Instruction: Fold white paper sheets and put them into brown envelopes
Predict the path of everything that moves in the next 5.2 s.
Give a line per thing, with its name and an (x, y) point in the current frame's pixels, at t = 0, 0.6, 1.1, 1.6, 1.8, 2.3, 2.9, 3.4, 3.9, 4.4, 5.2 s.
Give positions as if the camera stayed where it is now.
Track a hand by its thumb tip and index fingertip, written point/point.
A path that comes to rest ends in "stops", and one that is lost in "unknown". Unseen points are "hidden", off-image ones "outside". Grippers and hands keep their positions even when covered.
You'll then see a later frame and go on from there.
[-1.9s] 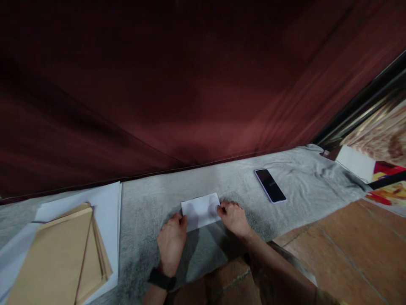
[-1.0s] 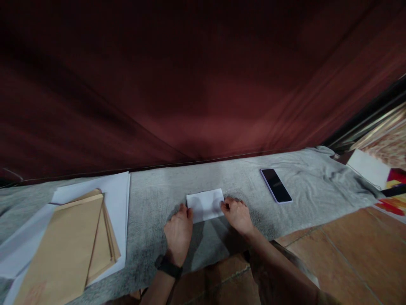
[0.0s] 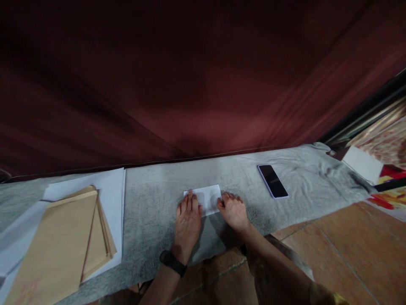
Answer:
folded white paper sheet: (204, 201) (208, 198) (204, 198) (201, 202) (200, 202) (202, 202) (203, 196) (205, 218) (206, 221) (210, 226) (205, 220)
left hand: (199, 208)/(197, 197) (198, 213)/(200, 194) (196, 211)/(197, 194) (189, 209)/(188, 193) (183, 206)/(182, 192) (183, 209)/(186, 196) (178, 205)/(179, 194) (184, 201)/(188, 196) unknown
right hand: (220, 200)/(222, 203) (193, 219)/(194, 197) (202, 211)/(203, 194) (204, 212)/(207, 195) (205, 212)/(207, 195) (201, 220)/(204, 199) (209, 211)/(200, 207) (211, 201)/(209, 205) (207, 200)/(203, 201) (206, 199)/(206, 207) (211, 204)/(212, 209)

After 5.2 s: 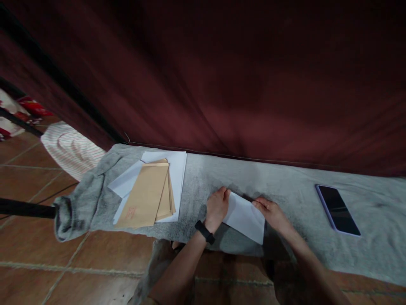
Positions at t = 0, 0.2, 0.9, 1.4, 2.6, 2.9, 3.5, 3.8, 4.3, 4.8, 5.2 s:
folded white paper sheet: (244, 217) (245, 216) (243, 213) (242, 214) (236, 213) (236, 214) (270, 230) stops
brown envelope: (146, 195) (146, 195) (146, 195) (146, 195) (150, 193) (156, 194) (213, 207) (216, 204) (217, 211) (212, 204) (211, 205)
left hand: (229, 191)/(229, 196) (228, 192)/(226, 194) (227, 196)/(226, 194) (226, 198)/(223, 195) (147, 189)/(131, 181) (143, 179)/(145, 175) (215, 188)/(220, 190) (228, 214)/(233, 186) (230, 231)/(242, 195) (229, 217)/(238, 187) (228, 218)/(240, 192)
right hand: (253, 204)/(253, 210) (256, 203)/(253, 204) (234, 220)/(234, 204) (234, 220)/(233, 203) (234, 218)/(233, 202) (236, 216)/(234, 200) (249, 202)/(241, 202) (246, 205)/(244, 206) (241, 208)/(242, 198) (248, 209)/(239, 205) (237, 210)/(237, 215)

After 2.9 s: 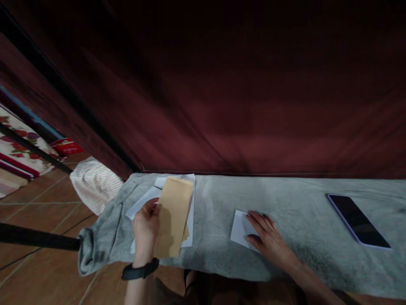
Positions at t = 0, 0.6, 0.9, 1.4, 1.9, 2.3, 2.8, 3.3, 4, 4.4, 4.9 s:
folded white paper sheet: (249, 230) (281, 241) (281, 241) (281, 241) (281, 241) (281, 241) (264, 232) (290, 212) (291, 226) (295, 230) (288, 222)
brown envelope: (171, 217) (226, 226) (229, 223) (231, 230) (225, 224) (224, 225) (215, 215) (215, 215) (221, 222) stops
left hand: (160, 204)/(161, 200) (225, 206)/(231, 208) (242, 233)/(243, 203) (246, 252)/(253, 211) (243, 236)/(248, 204) (243, 238)/(250, 208) (231, 226)/(232, 194) (231, 226)/(232, 194) (234, 234)/(245, 205) unknown
right hand: (251, 236)/(246, 218) (260, 217)/(253, 219) (258, 222)/(256, 223) (254, 226)/(254, 214) (261, 225)/(252, 223) (251, 228)/(252, 234) (259, 228)/(260, 216) (289, 214)/(286, 214) (284, 224)/(279, 224) (287, 227)/(285, 228) (279, 216)/(273, 209)

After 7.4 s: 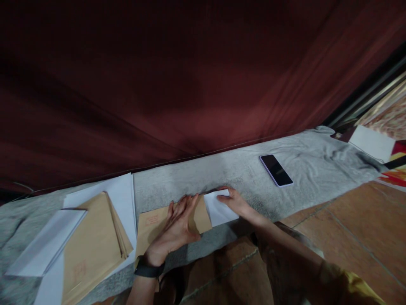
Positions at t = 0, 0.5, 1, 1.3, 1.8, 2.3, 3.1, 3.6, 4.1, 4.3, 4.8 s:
folded white paper sheet: (218, 208) (216, 206) (214, 209) (210, 202) hidden hidden hidden hidden hidden hidden hidden
brown envelope: (173, 226) (174, 224) (178, 222) (178, 223) (180, 222) (180, 221) (180, 220) (180, 220) (180, 221) (181, 221) (182, 215)
left hand: (196, 236)/(196, 196) (196, 231)/(196, 194) (200, 232)/(199, 194) (201, 230)/(200, 194) (201, 229)/(201, 193) (200, 228)/(200, 192) (199, 228)/(210, 206) (206, 230)/(211, 209) (207, 232)/(208, 204) (203, 232)/(198, 198) (198, 225)/(191, 189)
right hand: (218, 198)/(218, 196) (222, 197)/(225, 200) (211, 202)/(212, 206) (211, 204)/(214, 211) (211, 207)/(212, 212) (213, 211)/(212, 214) (216, 196)/(214, 200) (216, 203)/(210, 204) (214, 202)/(211, 204) (216, 206)/(212, 205) (216, 200)/(214, 195)

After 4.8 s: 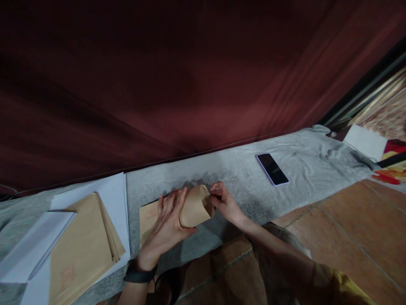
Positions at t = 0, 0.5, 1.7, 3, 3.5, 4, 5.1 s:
brown envelope: (176, 216) (175, 215) (159, 214) (94, 252) stops
left hand: (193, 226)/(186, 189) (192, 219)/(194, 192) (184, 215)/(180, 187) (191, 222)/(195, 195) (199, 225)/(199, 198) (192, 213)/(196, 199) (136, 219)/(106, 205)
right hand: (211, 200)/(210, 195) (207, 208)/(201, 206) unknown

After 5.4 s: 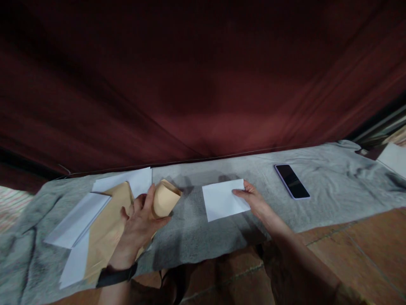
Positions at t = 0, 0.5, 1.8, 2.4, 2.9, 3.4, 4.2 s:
folded white paper sheet: (226, 199) (232, 190) (236, 196) (238, 198) (236, 197) (241, 203) (234, 202)
brown envelope: (141, 227) (187, 218) (189, 216) (189, 217) (190, 216) (192, 218) (195, 217)
left hand: (169, 215)/(154, 189) (203, 225)/(199, 189) (204, 223)/(202, 190) (205, 226)/(205, 192) (206, 226)/(206, 192) (209, 231)/(211, 195) (211, 232)/(211, 193)
right hand: (234, 193)/(233, 188) (242, 184)/(245, 182) (242, 191)/(243, 189) (245, 193)/(244, 189) (241, 192)/(240, 189) (244, 196)/(243, 194) (240, 192)/(240, 187)

